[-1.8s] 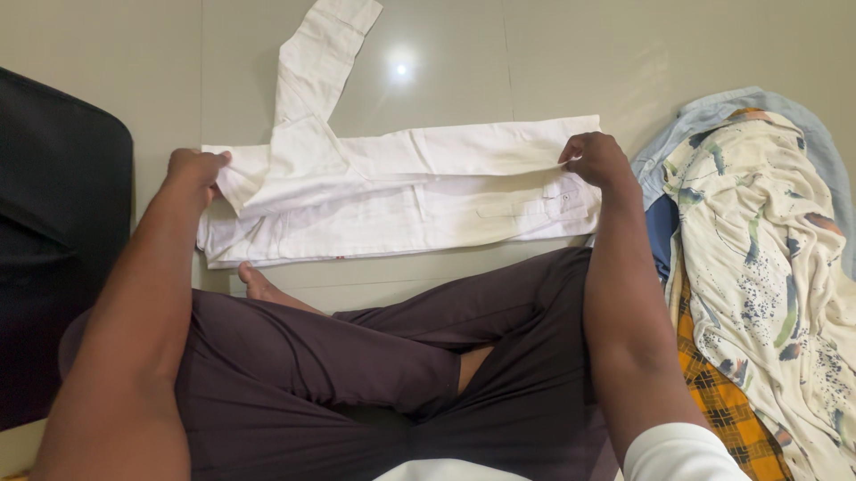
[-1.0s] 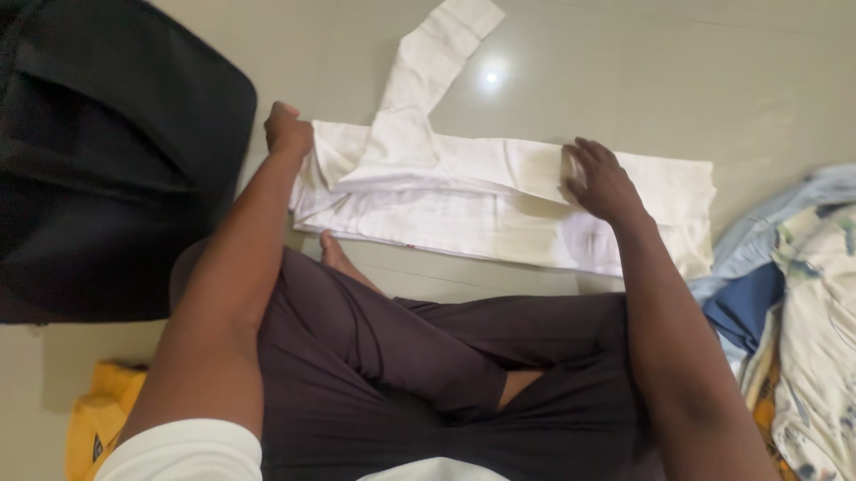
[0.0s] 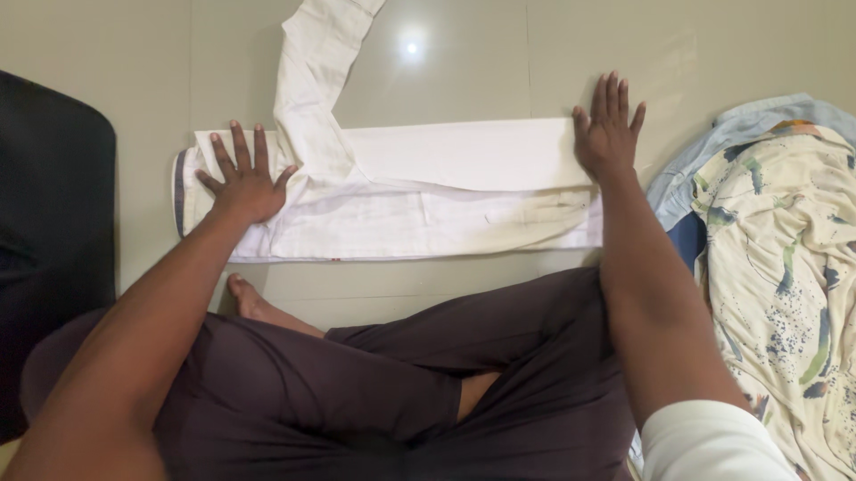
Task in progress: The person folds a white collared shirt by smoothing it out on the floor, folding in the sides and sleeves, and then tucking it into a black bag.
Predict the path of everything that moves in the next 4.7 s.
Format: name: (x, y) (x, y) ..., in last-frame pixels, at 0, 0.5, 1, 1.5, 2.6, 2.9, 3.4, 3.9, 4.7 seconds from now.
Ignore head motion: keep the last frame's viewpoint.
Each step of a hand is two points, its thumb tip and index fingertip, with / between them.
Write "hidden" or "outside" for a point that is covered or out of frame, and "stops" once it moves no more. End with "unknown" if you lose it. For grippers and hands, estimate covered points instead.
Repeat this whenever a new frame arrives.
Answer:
white collared shirt: (395, 188) (402, 184) (411, 181) (427, 179) (401, 188) (417, 180) (412, 183) (413, 179) (404, 185)
left hand: (293, 166)/(256, 126) (292, 162)/(256, 123) (287, 156)/(248, 116) (242, 166)/(247, 131) (345, 60)/(340, 33) (391, 263)/(410, 224) (250, 201)/(235, 145) (232, 176)/(241, 152) (226, 134)/(222, 130)
right hand: (576, 111)/(603, 78) (505, 135)/(519, 92) (532, 106)/(550, 69) (475, 203)/(484, 172) (451, 142)/(453, 143) (464, 151)/(463, 133) (459, 162)/(441, 136) (419, 237)/(393, 226) (557, 185)/(547, 139)

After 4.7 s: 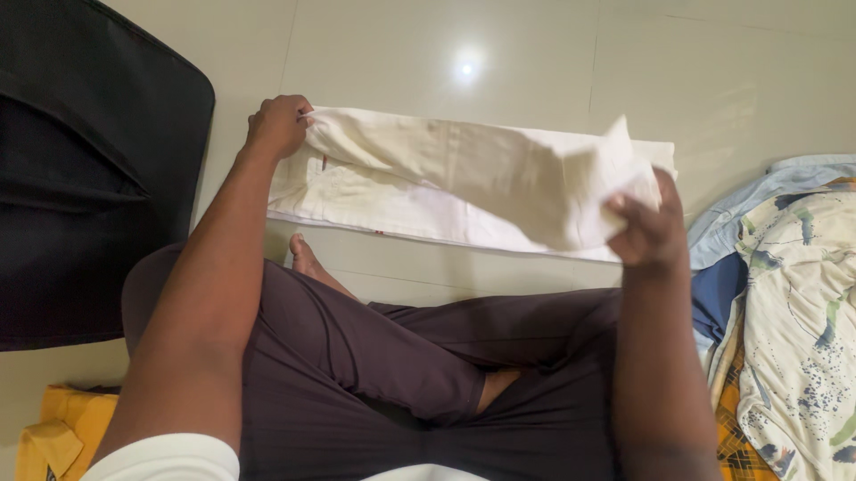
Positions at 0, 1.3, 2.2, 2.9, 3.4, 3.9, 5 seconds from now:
left hand: (312, 120)/(309, 116) (423, 182)/(427, 151) (420, 204)/(440, 186) (429, 211)/(441, 182) (297, 108)/(300, 105) (289, 115)/(283, 111) (272, 112)/(272, 110)
right hand: (624, 199)/(619, 155) (678, 161)/(687, 145) (654, 158)/(676, 147) (659, 157)/(677, 133) (596, 158)/(594, 145) (673, 166)/(662, 148) (657, 145)/(662, 139)

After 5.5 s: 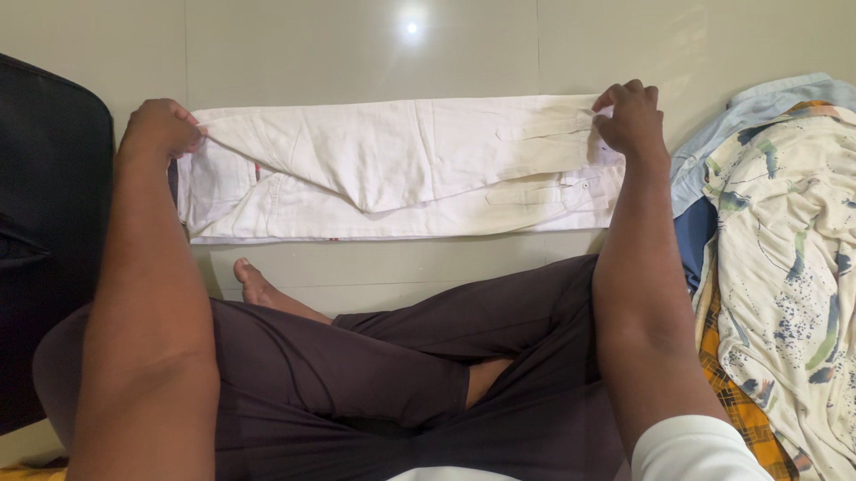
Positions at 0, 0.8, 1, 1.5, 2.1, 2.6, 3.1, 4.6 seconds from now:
white collared shirt: (401, 168) (411, 161) (414, 165) (418, 159) (409, 151) (408, 152) (412, 154) (399, 149)
left hand: (202, 133)/(193, 130) (189, 99)/(174, 91) (286, 96)/(271, 68) (327, 133)/(301, 94) (373, 142)/(347, 103) (374, 142)/(350, 102) (378, 143)/(355, 104) (375, 137)/(350, 100)
right hand: (599, 120)/(600, 109) (609, 101)/(617, 85) (514, 116)/(517, 90) (459, 140)/(475, 94) (473, 123)/(498, 77) (560, 118)/(583, 80) (558, 144)/(582, 99) (701, 123)/(707, 110)

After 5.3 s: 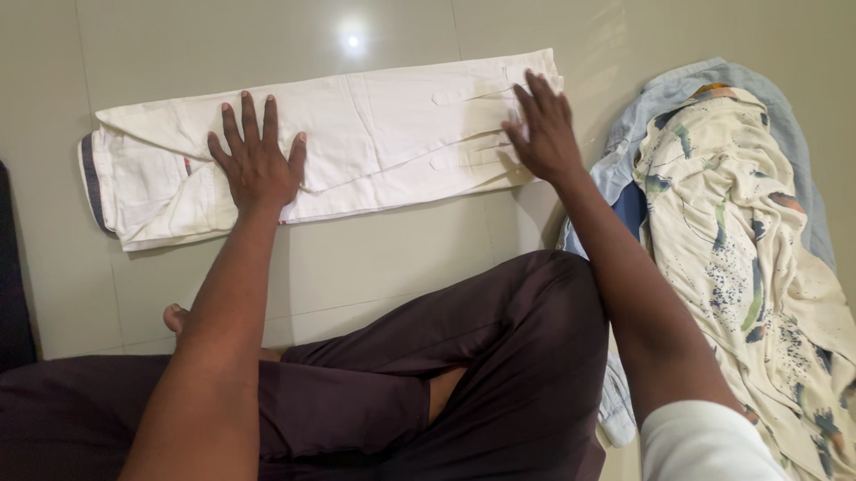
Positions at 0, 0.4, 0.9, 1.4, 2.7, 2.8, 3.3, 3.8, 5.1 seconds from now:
white collared shirt: (334, 147) (339, 149) (349, 150) (342, 142) (342, 144) (340, 145) (343, 150) (348, 155) (365, 146)
left hand: (303, 139)/(268, 98) (302, 142)/(269, 101) (353, 124)/(310, 81) (338, 125)/(305, 80) (315, 142)/(283, 99) (321, 146)/(290, 100) (292, 153)/(252, 110) (287, 157)/(249, 113) (303, 139)/(264, 93)
right hand: (506, 125)/(520, 85) (496, 133)/(510, 90) (476, 141)/(495, 84) (471, 139)/(488, 82) (469, 139)/(483, 88) (469, 140)/(484, 89) (477, 147)/(489, 97) (476, 150)/(489, 100) (531, 240)/(543, 242)

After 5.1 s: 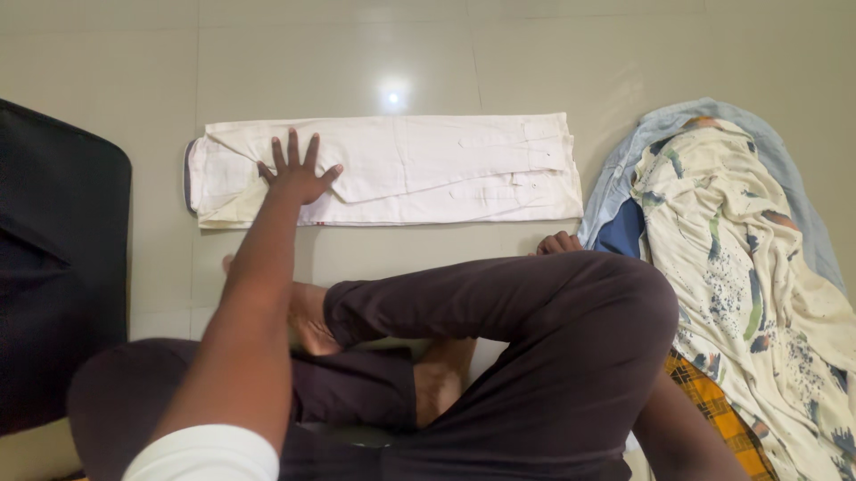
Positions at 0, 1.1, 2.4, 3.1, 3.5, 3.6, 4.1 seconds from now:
white collared shirt: (388, 170) (417, 185) (369, 161) (370, 160) (368, 158) (368, 158) (359, 158)
left hand: (341, 169)/(315, 134) (378, 387)/(361, 402) (314, 174)/(289, 144) (312, 174)/(286, 147) (309, 174)/(284, 146) (310, 172)/(284, 145) (326, 171)/(296, 140)
right hand: (532, 257)/(543, 259) (546, 270)/(557, 267) (467, 158)/(478, 128) (492, 136)/(507, 111) (482, 138)/(495, 110) (466, 150)/(475, 119) (479, 143)/(493, 115)

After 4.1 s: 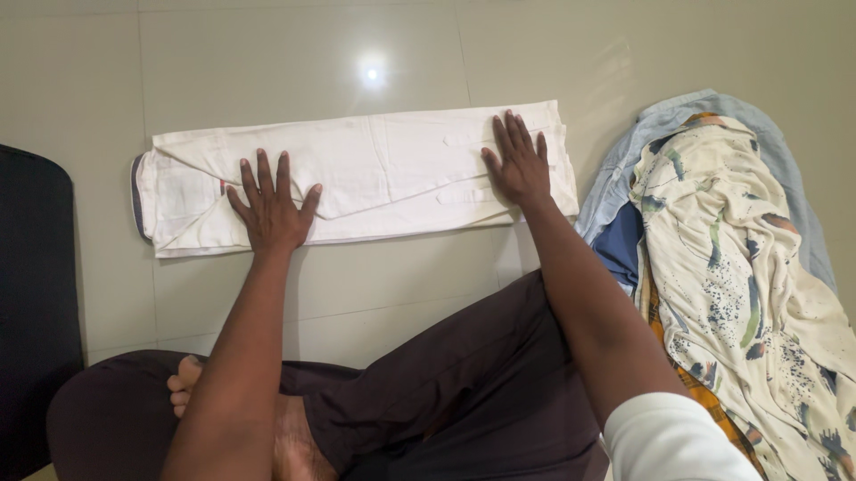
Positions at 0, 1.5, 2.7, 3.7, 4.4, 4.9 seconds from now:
white collared shirt: (358, 178) (361, 178) (380, 185) (315, 192) (314, 192) (328, 215)
left hand: (319, 188)/(281, 153) (317, 193)/(279, 156) (449, 187)/(440, 161) (346, 165)/(371, 165) (362, 180)/(378, 174) (364, 184)/(385, 186)
right hand: (487, 149)/(500, 116) (556, 145)/(569, 160) (553, 149)/(561, 140) (442, 142)/(442, 123) (417, 162)/(428, 129) (412, 201)/(412, 191)

